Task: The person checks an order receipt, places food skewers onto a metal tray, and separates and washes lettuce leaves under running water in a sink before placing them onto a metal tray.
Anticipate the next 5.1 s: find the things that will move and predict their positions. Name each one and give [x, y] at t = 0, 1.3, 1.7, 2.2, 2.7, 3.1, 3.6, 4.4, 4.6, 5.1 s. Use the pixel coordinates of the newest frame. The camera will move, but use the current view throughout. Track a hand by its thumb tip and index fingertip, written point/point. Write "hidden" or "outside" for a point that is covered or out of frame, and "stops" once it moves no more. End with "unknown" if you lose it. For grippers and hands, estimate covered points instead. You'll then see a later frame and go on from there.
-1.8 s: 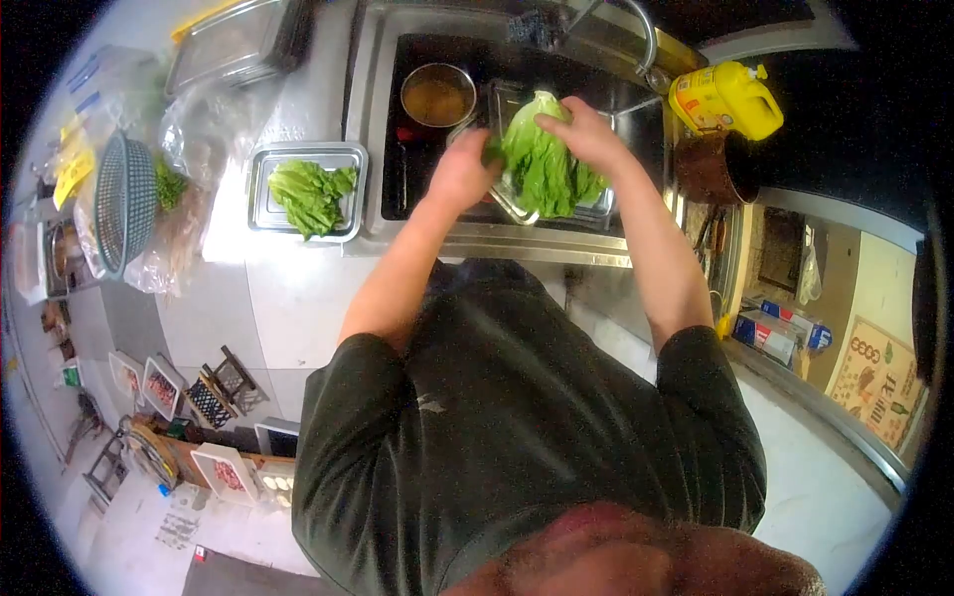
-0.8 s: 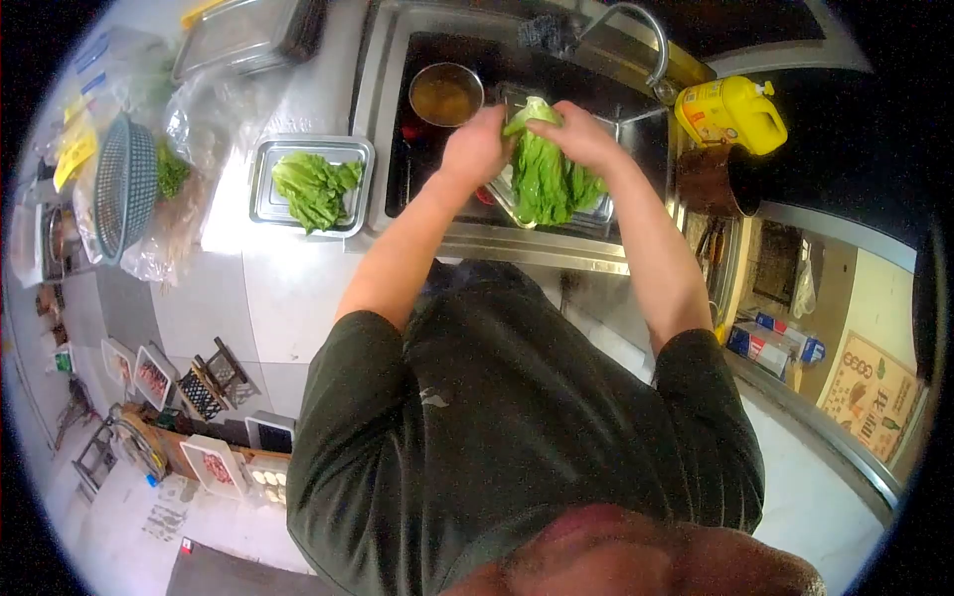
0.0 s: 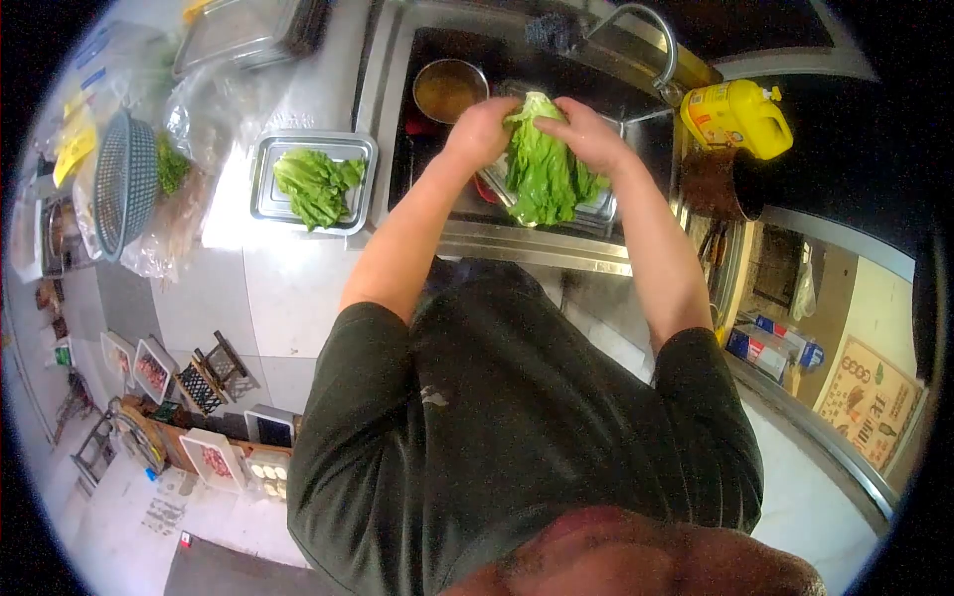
head of green lettuce: [546, 164] [539, 145] [553, 151] [543, 177] [529, 170] [525, 175] [531, 173] [550, 177] stops
green lettuce leaf: [511, 122] [318, 182] stops
green lettuce leaf: hidden hidden hidden [515, 147] [504, 138] [495, 147] [503, 158] [497, 177] [494, 178] [482, 175]
left hand: [509, 120]/[519, 101] [524, 151]/[514, 134] [544, 163]/[523, 127] [506, 151]/[498, 137] [499, 146]/[490, 128] [498, 157]/[487, 149] [499, 137]/[503, 118] [519, 138]/[514, 130] [501, 142]/[501, 140] [496, 141]/[504, 131]
right hand: [536, 125]/[545, 112] [553, 103]/[539, 92] [572, 95]/[555, 98] [561, 103]/[549, 119] [554, 99]/[538, 113] [526, 137]/[530, 127] [518, 150]/[536, 112] [537, 149]/[538, 115] [529, 155]/[532, 119] [529, 144]/[521, 126]

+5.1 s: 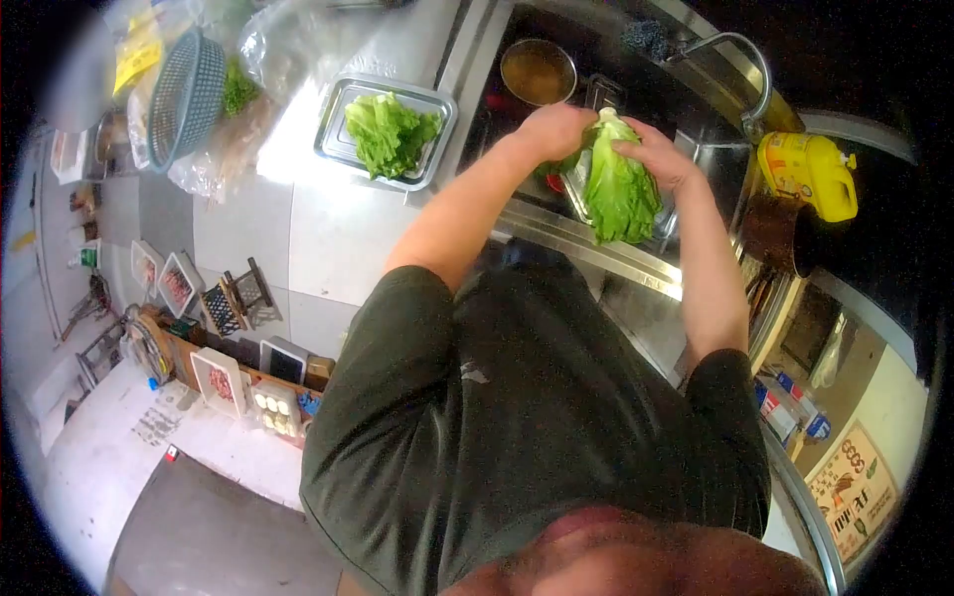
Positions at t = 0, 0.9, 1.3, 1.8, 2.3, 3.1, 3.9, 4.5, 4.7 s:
head of green lettuce: [619, 179] [614, 187] [604, 189] [630, 186] [615, 159] [643, 172] [639, 183] stops
green lettuce leaf: [559, 162] [543, 172] [538, 174] [401, 133] [389, 131] stops
green lettuce leaf: hidden hidden hidden hidden hidden [613, 144] [596, 146] [594, 135] [594, 130]
left hand: [581, 133]/[590, 125] [571, 137]/[569, 136] [567, 139]/[564, 137] [374, 105]/[372, 108] [543, 111]/[516, 90] [610, 151]/[601, 149] [596, 156]/[584, 131] [589, 138]/[598, 119] [589, 128]/[595, 113]
right hand: [613, 144]/[607, 124] [596, 146]/[600, 128] [591, 160]/[597, 137] [621, 156]/[626, 141] [635, 134]/[626, 108] [655, 143]/[649, 130] [625, 144]/[629, 138] [618, 152]/[615, 145] [636, 148]/[625, 139]

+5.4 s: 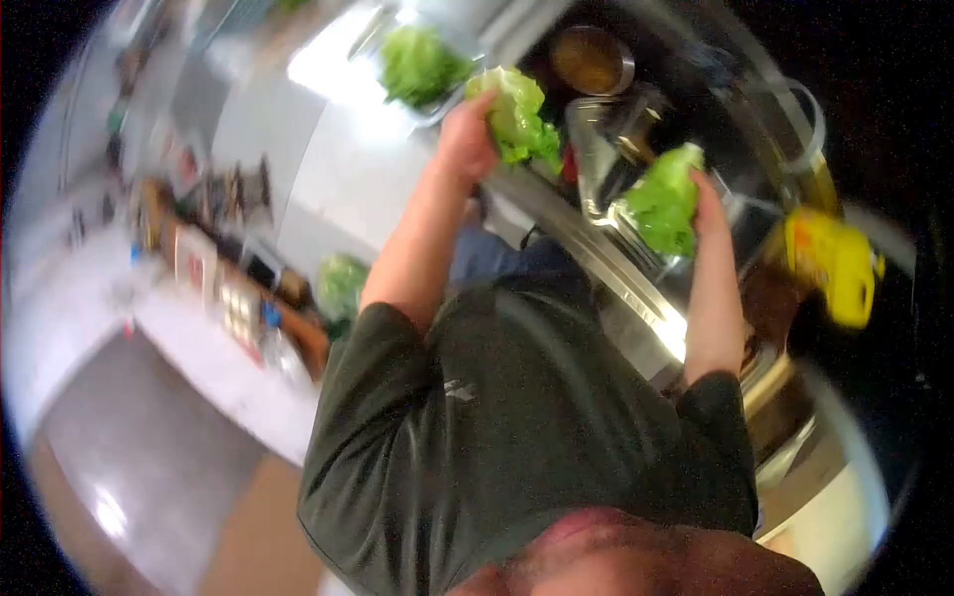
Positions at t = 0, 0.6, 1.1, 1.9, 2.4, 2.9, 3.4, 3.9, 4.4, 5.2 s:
head of green lettuce: [665, 198] [651, 162] [602, 164] [657, 173] [642, 170] [657, 185] [657, 185] [661, 199] [682, 231] [786, 145]
green lettuce leaf: [516, 116] [402, 408] hidden hidden hidden hidden hidden hidden hidden hidden
green lettuce leaf: hidden hidden hidden hidden [627, 121] [639, 131] [622, 137] [603, 139] [618, 126] [689, 182]
left hand: [488, 88]/[504, 88] [386, 409]/[389, 406] [384, 295]/[378, 287] [633, 158]/[629, 157] [617, 115]/[609, 105] [618, 132]/[630, 106] [645, 129]/[654, 117] [626, 135]/[630, 128] [629, 82]/[635, 92] [681, 143]/[677, 151]
right hand: [692, 165]/[677, 165] [639, 122]/[630, 130] [617, 116]/[601, 114] [666, 152]/[671, 135] [654, 150]/[690, 137] [655, 159]/[705, 135] [653, 163]/[690, 127] [654, 177]/[684, 150] [685, 206]/[715, 187] [767, 117]/[768, 83]

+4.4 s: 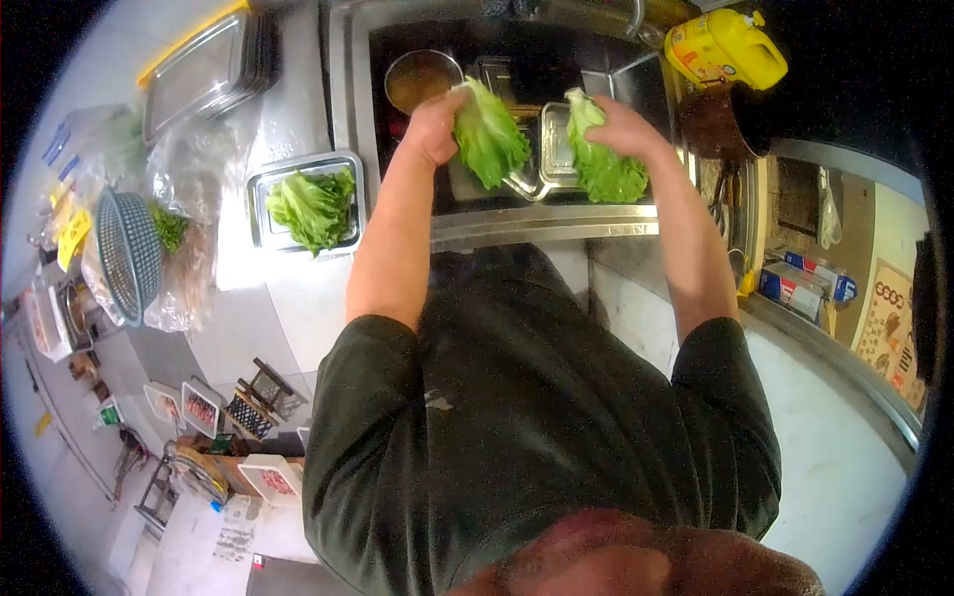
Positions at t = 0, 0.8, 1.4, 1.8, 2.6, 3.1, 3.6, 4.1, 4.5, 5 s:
head of green lettuce: [601, 152] [608, 5] [612, 18] [619, 25] [608, 24] [587, 25] [616, 104] [580, 112] [568, 118] [574, 125]
green lettuce leaf: [489, 136] [558, 124] [578, 111] [606, 93] [613, 39] [542, 71] [333, 131] [291, 204] stops
left hand: [465, 88]/[476, 90] [540, 88]/[543, 95] [560, 78]/[565, 83] [590, 64]/[596, 68] [613, 53]/[619, 41] [534, 80]/[530, 59] [333, 136]/[318, 120] [338, 136]/[295, 131] [545, 109]/[544, 111] [577, 161]/[546, 106]
right hand: [586, 134]/[593, 95] outside outside outside [587, 16]/outside [569, 6]/outside [604, 89]/[592, 65] [591, 93]/[590, 74] [587, 101]/[563, 74] [586, 88]/[570, 89]

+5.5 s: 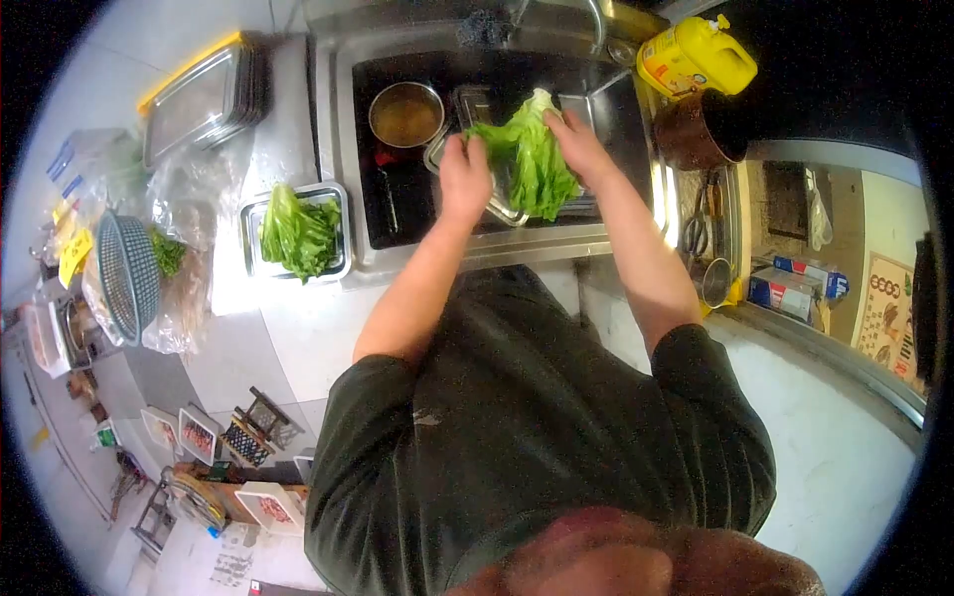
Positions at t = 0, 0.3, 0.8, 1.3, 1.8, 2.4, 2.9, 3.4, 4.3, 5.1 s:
head of green lettuce: [538, 156] [538, 162] [530, 172] [514, 175] [522, 171] [527, 181] [529, 188] [538, 177] [525, 157] [545, 158]
green lettuce leaf: [493, 139] [496, 139] [493, 159] [485, 161] [488, 155] [474, 193] [468, 201] [438, 202] [307, 238] [307, 238]
left hand: [480, 138]/[475, 142] [510, 145]/[475, 119] [480, 168]/[481, 135] [473, 146]/[480, 127] [495, 129]/[494, 117] [487, 157]/[485, 147] [476, 165]/[475, 158] [455, 155]/[444, 161] [493, 179]/[475, 157] [514, 182]/[503, 165]
right hand: [547, 112]/[561, 113] [546, 110]/[542, 121] [533, 117]/[524, 142] [503, 134]/[522, 128] [512, 131]/[516, 131] [506, 156]/[516, 138] [501, 174]/[513, 145] [516, 158]/[531, 134] [548, 112]/[511, 102] [561, 108]/[548, 112]

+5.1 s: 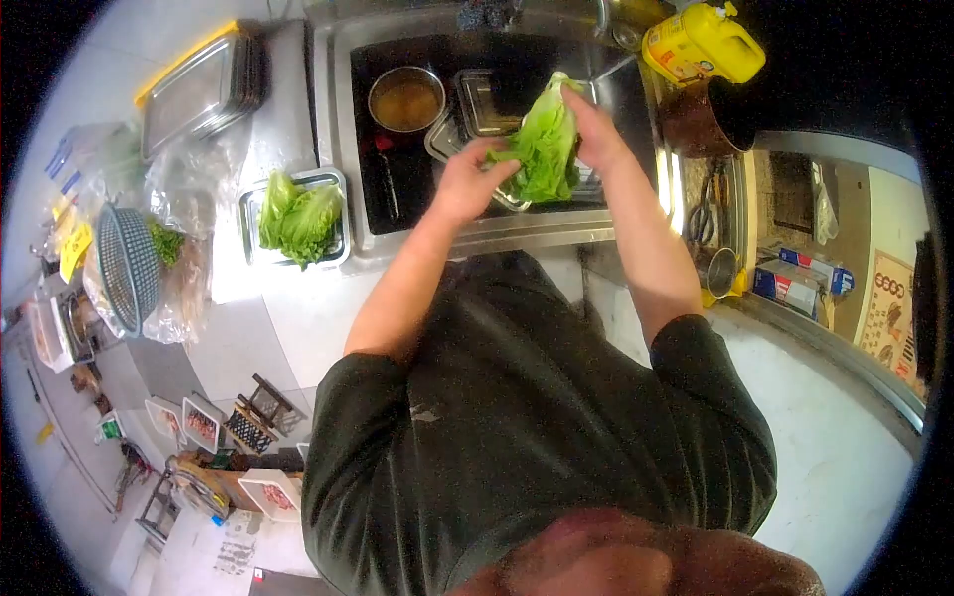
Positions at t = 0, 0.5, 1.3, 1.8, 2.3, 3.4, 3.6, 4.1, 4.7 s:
head of green lettuce: [547, 142] [535, 153] [522, 153] [532, 156] [534, 157] [561, 157] [554, 162] [542, 158] [527, 140]
green lettuce leaf: [510, 152] [480, 126] [493, 158] [499, 138] [501, 135] [384, 178] [358, 186] [277, 249] [277, 233]
left hand: [514, 165]/[503, 148] [455, 125]/[446, 115] [492, 128]/[490, 118] [494, 126]/[498, 117] [494, 134]/[494, 119] [354, 140]/[369, 130] [320, 159]/[337, 141] [238, 218]/[235, 219] [517, 158]/[499, 133]
right hand: [564, 91]/[550, 95] [529, 124]/[525, 115] [506, 140]/[516, 103] [518, 140]/[519, 110] [519, 144]/[520, 109] [563, 133]/[560, 114] [552, 135]/[544, 125] [540, 133]/[529, 119] [534, 108]/[522, 91]

